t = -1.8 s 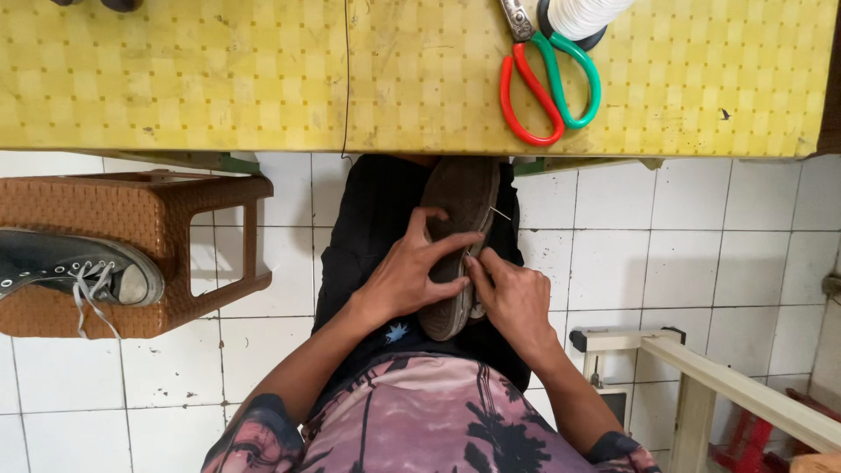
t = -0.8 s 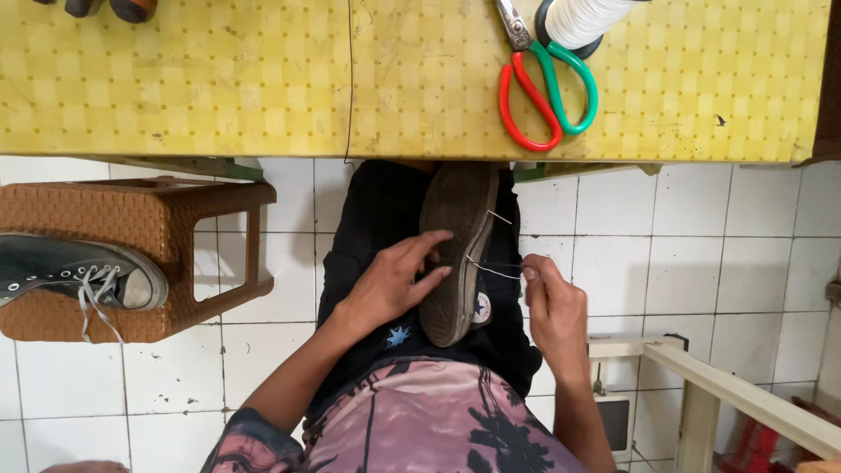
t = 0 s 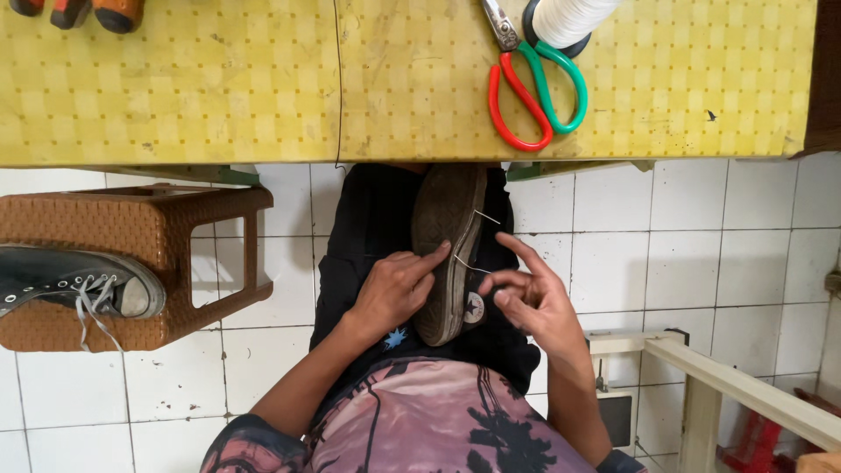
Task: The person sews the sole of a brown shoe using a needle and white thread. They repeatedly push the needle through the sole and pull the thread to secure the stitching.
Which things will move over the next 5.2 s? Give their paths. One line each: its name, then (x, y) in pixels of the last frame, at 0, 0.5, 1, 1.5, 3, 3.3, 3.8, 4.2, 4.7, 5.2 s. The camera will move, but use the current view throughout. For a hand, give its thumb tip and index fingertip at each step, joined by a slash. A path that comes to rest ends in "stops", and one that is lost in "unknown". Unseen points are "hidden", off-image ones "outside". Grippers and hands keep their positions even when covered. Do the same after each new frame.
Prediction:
white thread: (473, 268) (454, 260) (492, 257) (508, 252) (498, 256) stops
left hand: (431, 270)/(449, 253) (424, 269)/(442, 247) (411, 270)/(432, 248) (415, 263)/(436, 245) (345, 263)/(349, 278) (388, 260)/(398, 266) (426, 274)/(437, 264) (431, 275)/(444, 266) (425, 283)/(445, 270) (424, 272)/(429, 262)
right hand: (495, 295)/(500, 236) (459, 264)/(460, 265) (545, 254)/(547, 278) (607, 248)/(613, 246) (430, 280)/(459, 293) (435, 279)/(447, 247) (436, 273)/(457, 281) (442, 271)/(462, 284) (446, 272)/(462, 281) (446, 280)/(461, 276)

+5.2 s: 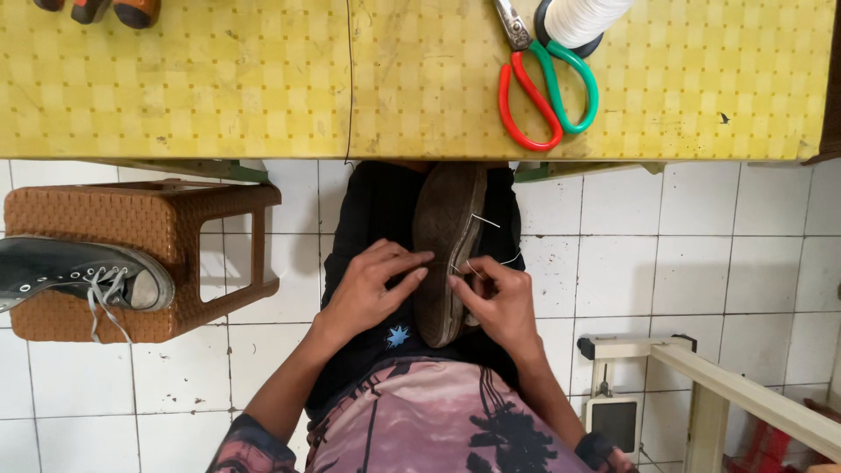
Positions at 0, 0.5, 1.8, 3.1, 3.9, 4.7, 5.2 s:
stitching awl needle: (465, 277) (519, 271) (467, 273) (459, 270) (464, 271) (455, 269) (469, 280)
white thread: (503, 261) (479, 274) (490, 252) stops
left hand: (426, 272)/(431, 262) (453, 308)/(433, 287) (453, 304)/(436, 270) (454, 305)/(442, 276) (454, 310)/(443, 284) (458, 310)/(441, 274) (453, 311)/(438, 275)
right hand: (449, 281)/(463, 277) (501, 255)/(517, 252) (464, 275)/(452, 270) (463, 274)/(461, 274) (458, 272)/(435, 258) (461, 277)/(467, 280) (461, 281)/(452, 275)

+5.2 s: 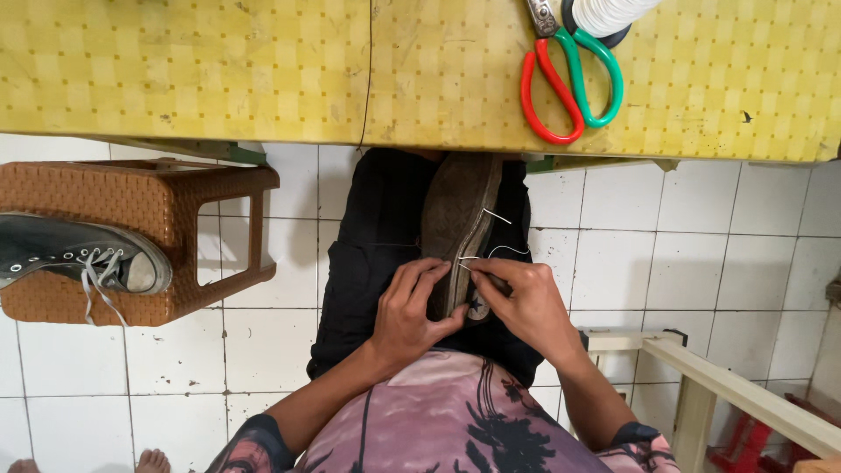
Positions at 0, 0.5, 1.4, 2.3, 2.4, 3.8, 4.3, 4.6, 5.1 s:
left hand: (461, 303)/(449, 267) (463, 302)/(451, 271) (463, 303)/(453, 276) (472, 305)/(470, 274) (473, 305)/(471, 274) (474, 306)/(469, 277) (464, 285)/(469, 266) (447, 256)/(449, 255) (465, 260)/(466, 258)
right hand: (473, 274)/(464, 267) (474, 270)/(472, 275) (459, 267)/(445, 253) (478, 263)/(473, 255) (479, 264)/(473, 256) (472, 268)/(469, 263) (479, 264)/(475, 249) (481, 268)/(485, 263) (485, 271)/(487, 267)

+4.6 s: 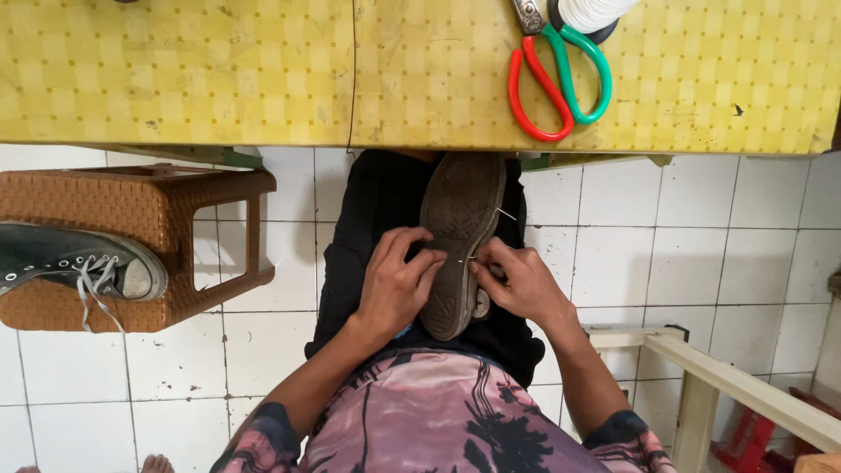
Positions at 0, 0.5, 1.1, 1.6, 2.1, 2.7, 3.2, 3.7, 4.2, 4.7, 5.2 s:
stitching awl needle: (478, 263) (474, 262) (472, 263) (472, 263) (473, 264) (525, 281) (498, 295) hidden hidden hidden hidden
white thread: (507, 247) (507, 247) (507, 247) (507, 247) (507, 247) (501, 250) (498, 250) (497, 252) (499, 248) (475, 273) (499, 264)
left hand: (439, 257)/(441, 256) (458, 260)/(458, 258) (450, 263)/(455, 263) (450, 283)/(454, 282) (463, 288)/(457, 259) (469, 285)/(480, 240) (448, 270)/(457, 253) (438, 271)/(453, 261) (431, 266)/(449, 257) (429, 263)/(446, 255) (427, 264)/(444, 252)
right hand: (475, 268)/(479, 263) (478, 271)/(480, 267) (471, 271)/(477, 268) (471, 271)/(478, 266) (471, 268)/(489, 282) (525, 278)/(550, 297) (514, 275)/(504, 279) (489, 284)/(479, 271) (474, 265)/(472, 260) (486, 289)/(490, 304) (567, 317)/(575, 305)

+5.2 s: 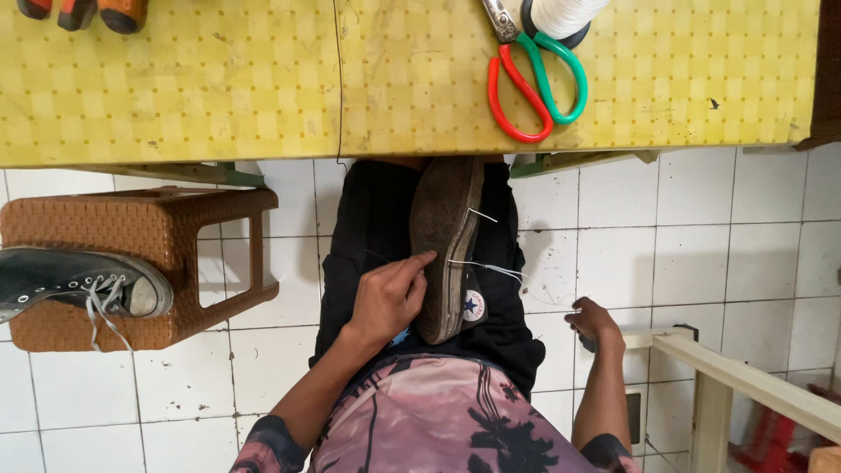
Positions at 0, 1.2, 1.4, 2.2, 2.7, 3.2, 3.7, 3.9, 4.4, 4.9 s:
brown-soled sneaker: (444, 247) (446, 245) (447, 246) (449, 245) (448, 245) (448, 245) (446, 244) (441, 254) (433, 262) (431, 262)
stitching awl needle: hidden (457, 275) (456, 279) (458, 282) (458, 279) (458, 279) (451, 274) (443, 295) (436, 319) (442, 296)
white thread: (497, 269) hidden hidden hidden hidden hidden (480, 226) stops
left hand: (419, 269)/(435, 257) (325, 237)/(340, 243) (360, 278)/(353, 292) (437, 271)/(441, 270) (444, 272)/(438, 275) (439, 273)/(440, 271) (434, 248)/(429, 249) (402, 245)/(393, 265) (397, 282)/(397, 277) (443, 324)/(403, 265)
right hand: (567, 320)/(575, 307) (440, 282)/(475, 302) (439, 292)/(453, 293) (440, 291)/(469, 303) (440, 289)/(469, 295) (439, 290)/(464, 291) (425, 280)/(455, 280) (419, 301)/(447, 305) (417, 323)/(444, 328) (428, 302)/(443, 307)

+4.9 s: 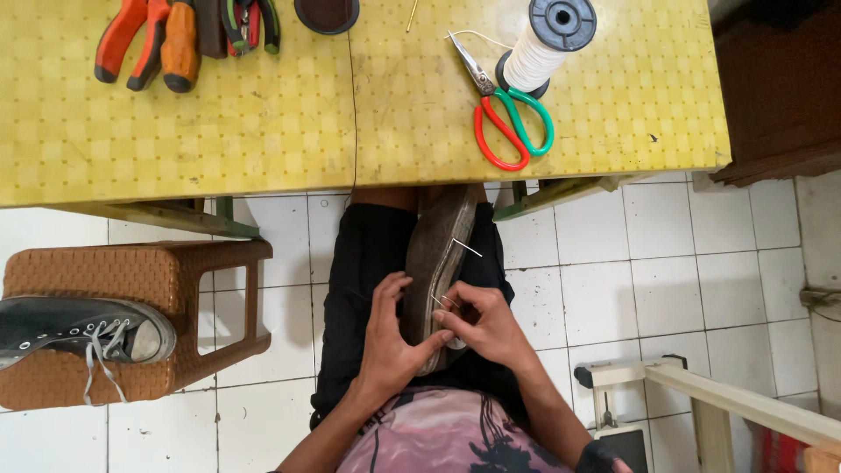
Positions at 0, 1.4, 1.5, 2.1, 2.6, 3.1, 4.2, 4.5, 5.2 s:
brown-soled sneaker: (435, 276) (438, 265) stops
stitching awl needle: (447, 307) (457, 290) (457, 289) (459, 287) (458, 283) (454, 280) (460, 285) (451, 286) (447, 288)
left hand: (449, 330)/(411, 280) (440, 297)/(424, 285) (441, 298)/(425, 286) (442, 295)/(428, 285) (443, 294)/(430, 287) (442, 296)/(431, 290) (428, 287)/(429, 288) (435, 273)/(434, 274) (432, 300)/(435, 301)
right hand: (434, 313)/(447, 317) (455, 292)/(443, 285) (456, 290)/(443, 284) (458, 287)/(444, 282) (455, 287)/(448, 285) (447, 286)/(431, 270) (467, 289)/(461, 286) (464, 292)/(451, 285) (448, 290)/(450, 293)

